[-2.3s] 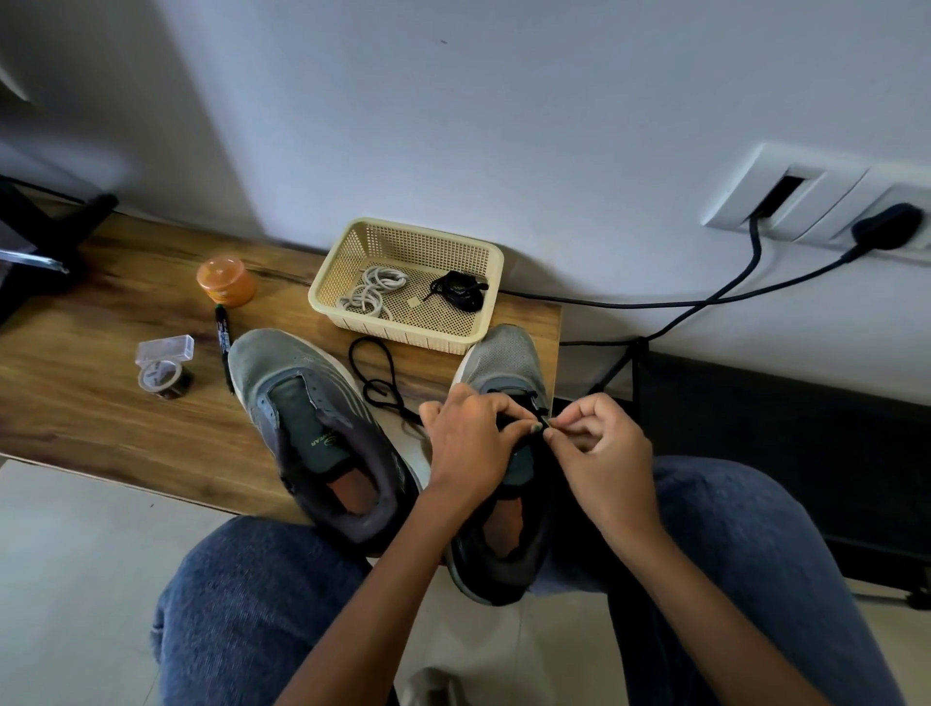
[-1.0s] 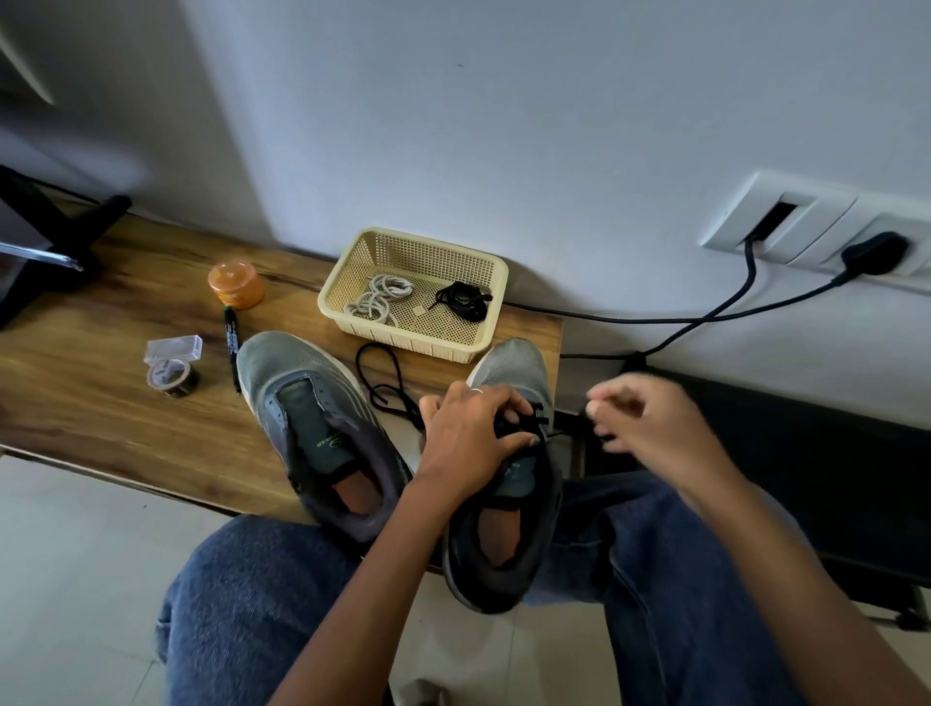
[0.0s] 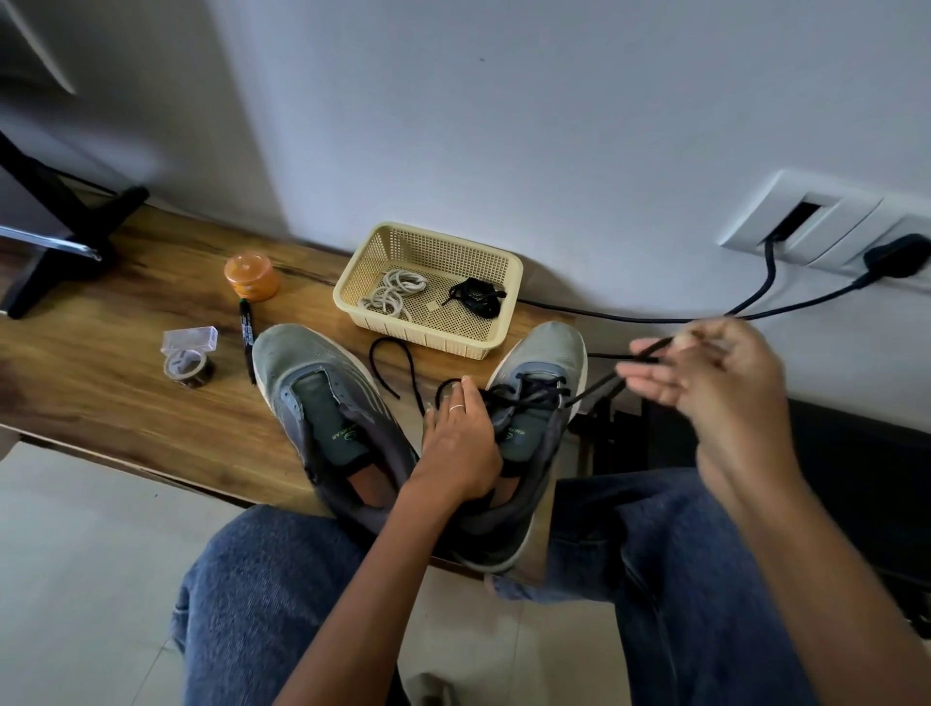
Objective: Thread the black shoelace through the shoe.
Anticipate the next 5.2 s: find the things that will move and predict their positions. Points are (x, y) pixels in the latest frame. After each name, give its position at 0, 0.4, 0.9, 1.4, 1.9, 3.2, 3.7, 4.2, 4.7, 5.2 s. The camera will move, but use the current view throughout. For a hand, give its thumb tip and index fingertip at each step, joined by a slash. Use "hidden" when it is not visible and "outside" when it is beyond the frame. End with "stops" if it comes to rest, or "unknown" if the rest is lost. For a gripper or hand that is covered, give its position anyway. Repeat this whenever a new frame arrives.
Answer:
black shoelace: (567, 400) (589, 387) (555, 405) (533, 392) (523, 390) (521, 382) (543, 345) (507, 400) (533, 397) (553, 401)
left hand: (483, 436)/(460, 370) (482, 436)/(477, 385) (527, 431)/(491, 390) (519, 410)/(490, 402) (479, 400)/(458, 396) (510, 345)/(519, 373) (453, 316)/(464, 356) (421, 306)/(427, 317) (505, 360)/(520, 339) (552, 376)/(554, 384)
right hand: (685, 331)/(674, 338) outside/(907, 205) (620, 425)/(607, 427) (556, 414)/(550, 405) (598, 402)/(604, 411) (534, 392)/(525, 354) (588, 286)/(583, 266) (534, 429)/(538, 444) (573, 419)/(586, 408) (567, 436)/(557, 430)

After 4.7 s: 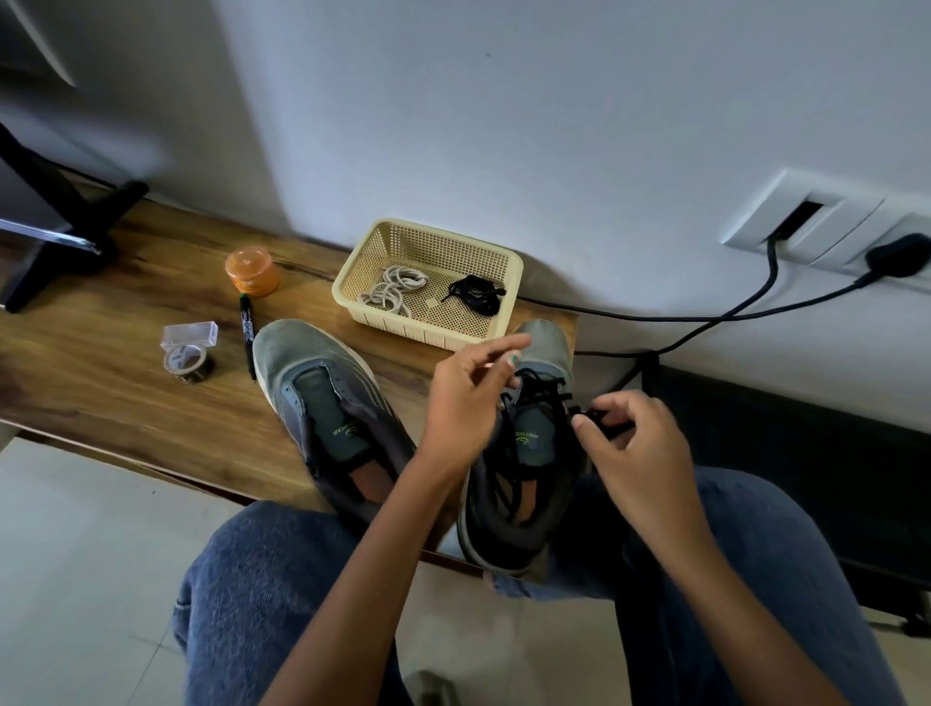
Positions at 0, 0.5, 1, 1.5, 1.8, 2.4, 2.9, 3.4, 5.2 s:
black shoelace: (535, 393) (556, 397) (561, 397) (549, 393) (549, 395) (552, 393) (554, 392) (553, 391) (598, 388)
left hand: (508, 355)/(523, 335) (555, 372)/(556, 380) (538, 364)/(567, 343) (570, 415)/(566, 406) (554, 403)/(545, 399) (564, 404)/(554, 407) (566, 410)/(562, 410) (566, 417)/(555, 402) (499, 447)/(509, 368)
right hand: (576, 415)/(589, 405) (569, 432)/(560, 426) (581, 436)/(578, 427) (568, 409)/(563, 406) (561, 428)/(570, 414) (578, 433)/(572, 429) (592, 418)/(569, 425) (594, 415)/(579, 417) (882, 234)/(844, 240)

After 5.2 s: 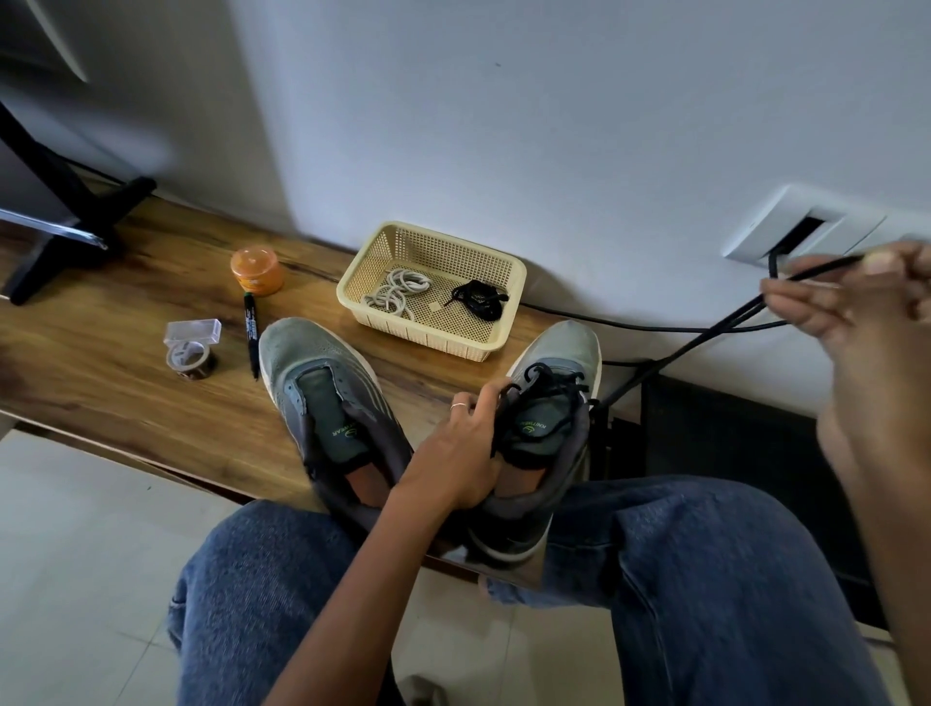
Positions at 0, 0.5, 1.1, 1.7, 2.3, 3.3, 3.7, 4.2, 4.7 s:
black shoelace: (599, 396) hidden hidden (543, 401) (537, 399) (543, 403) (548, 402) (553, 401) (526, 400)

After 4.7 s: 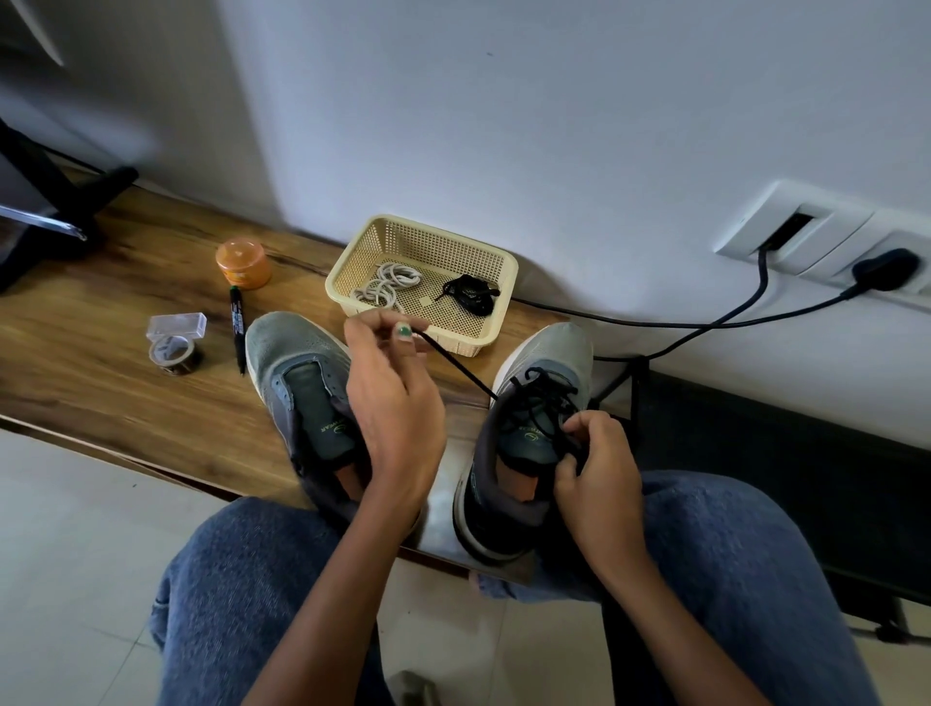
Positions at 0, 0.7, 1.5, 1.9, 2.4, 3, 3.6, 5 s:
grey sneaker: (527, 441) (522, 444) (521, 444) (515, 442) (513, 446) (510, 445) (503, 442) (501, 440)
black shoelace: (516, 395) (531, 393) (535, 392) (522, 388) (542, 393) (530, 390) (513, 385) (510, 384)
left hand: (395, 325)/(406, 318) (507, 424)/(514, 417) (521, 432)/(500, 404) (509, 422)/(492, 402) (484, 410)/(464, 389) (494, 393)/(499, 387) (476, 380)/(487, 396) (475, 378)/(488, 394)
right hand: (571, 459)/(567, 427) (526, 405)/(521, 410) (558, 384)/(562, 379) (515, 425)/(524, 414) (640, 397)/(637, 400) (556, 406)/(540, 383) (517, 425)/(519, 417) (511, 389)/(510, 399)

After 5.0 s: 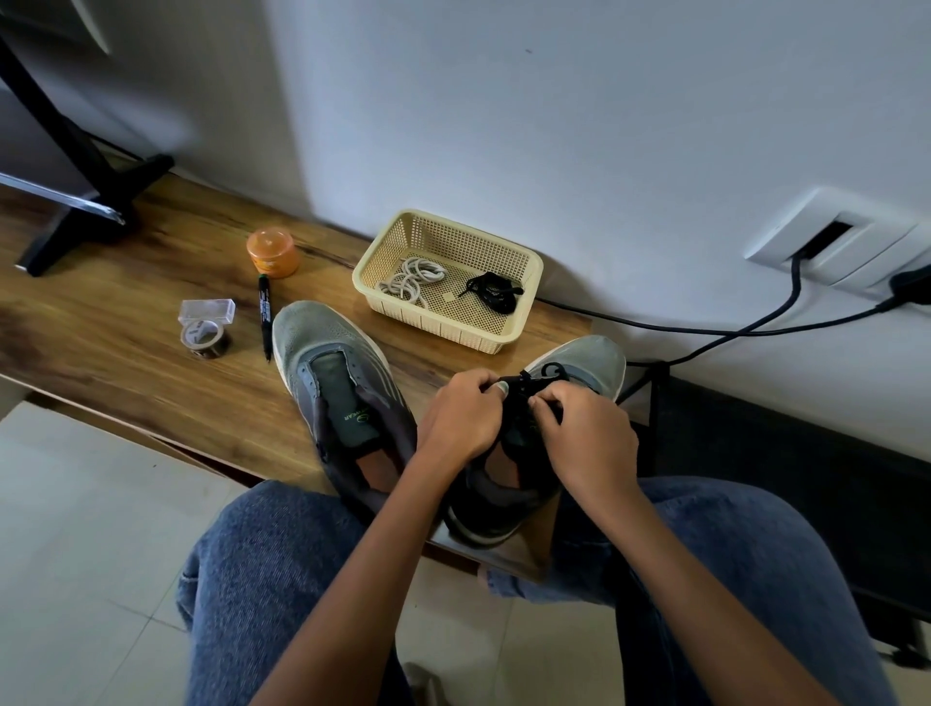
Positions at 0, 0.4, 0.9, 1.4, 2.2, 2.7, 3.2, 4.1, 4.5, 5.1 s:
grey sneaker: (522, 438) (522, 441) (523, 439) (528, 437) (543, 426) stops
black shoelace: (534, 383) (535, 384) (536, 383) (535, 377) (542, 378) (511, 383) (536, 381) (601, 368) (639, 330) (662, 291)
left hand: (499, 375)/(511, 392) (500, 378)/(512, 391) (502, 366)/(509, 400) (505, 371)/(511, 379) (469, 344)/(479, 347) (292, 318)/(307, 313) (475, 339)/(477, 348) (541, 405)/(504, 381) (543, 402)/(511, 385) (541, 414)/(520, 379)
right hand: (535, 388)/(533, 398) (541, 387)/(542, 407) (537, 382)/(540, 396) (552, 408)/(548, 382) (582, 450)/(634, 382) (586, 448)/(626, 384) (576, 420)/(602, 390) (710, 282)/(688, 321) (823, 182)/(767, 225) (828, 173)/(800, 91)

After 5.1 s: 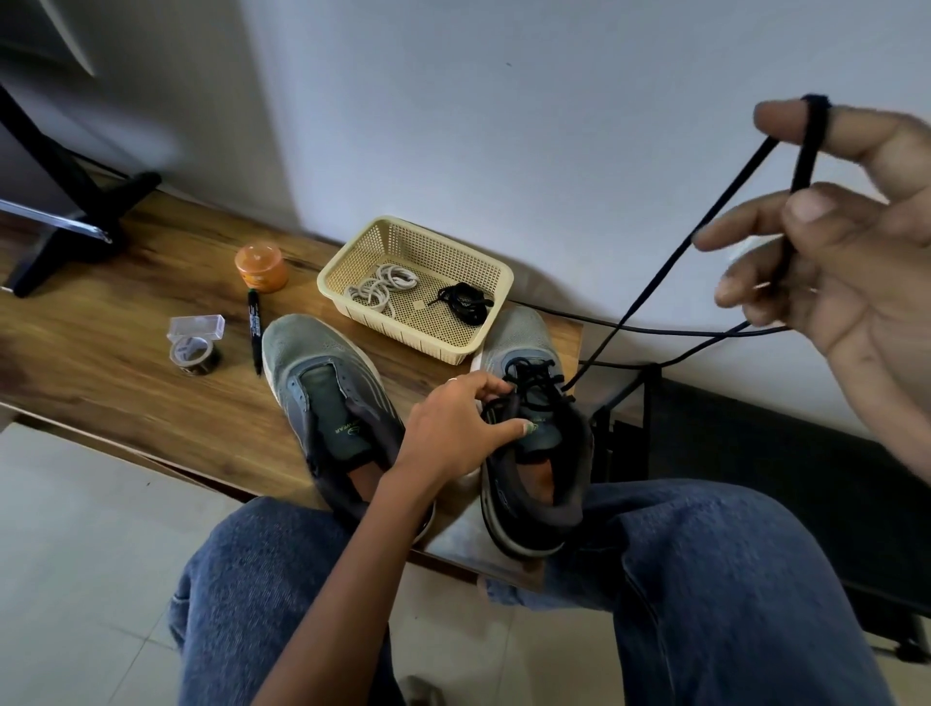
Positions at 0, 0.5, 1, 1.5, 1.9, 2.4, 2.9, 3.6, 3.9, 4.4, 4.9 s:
black shoelace: (640, 300) (526, 382) (530, 391) (538, 388) (537, 388) (539, 387) (544, 384) (629, 337) (647, 329) (601, 363) (536, 379)
left hand: (532, 421)/(511, 387) (488, 328)/(508, 326) (500, 373)/(500, 383) (533, 426)/(505, 404) (498, 397)/(502, 407) (494, 392)/(501, 404) (496, 395)/(503, 408) (529, 400)/(526, 372) (525, 399)/(519, 368) (537, 428)/(517, 387) (538, 432)/(501, 418)
right hand: (793, 182)/(764, 103) (536, 388)/(523, 423) (487, 490)/(490, 499) (573, 399)/(569, 391) (572, 411)/(574, 401) (574, 396)/(577, 401) (587, 389)/(582, 390) (718, 321)/(816, 257) (745, 301)/(822, 199) (681, 283)/(663, 248) (577, 369)/(554, 356)

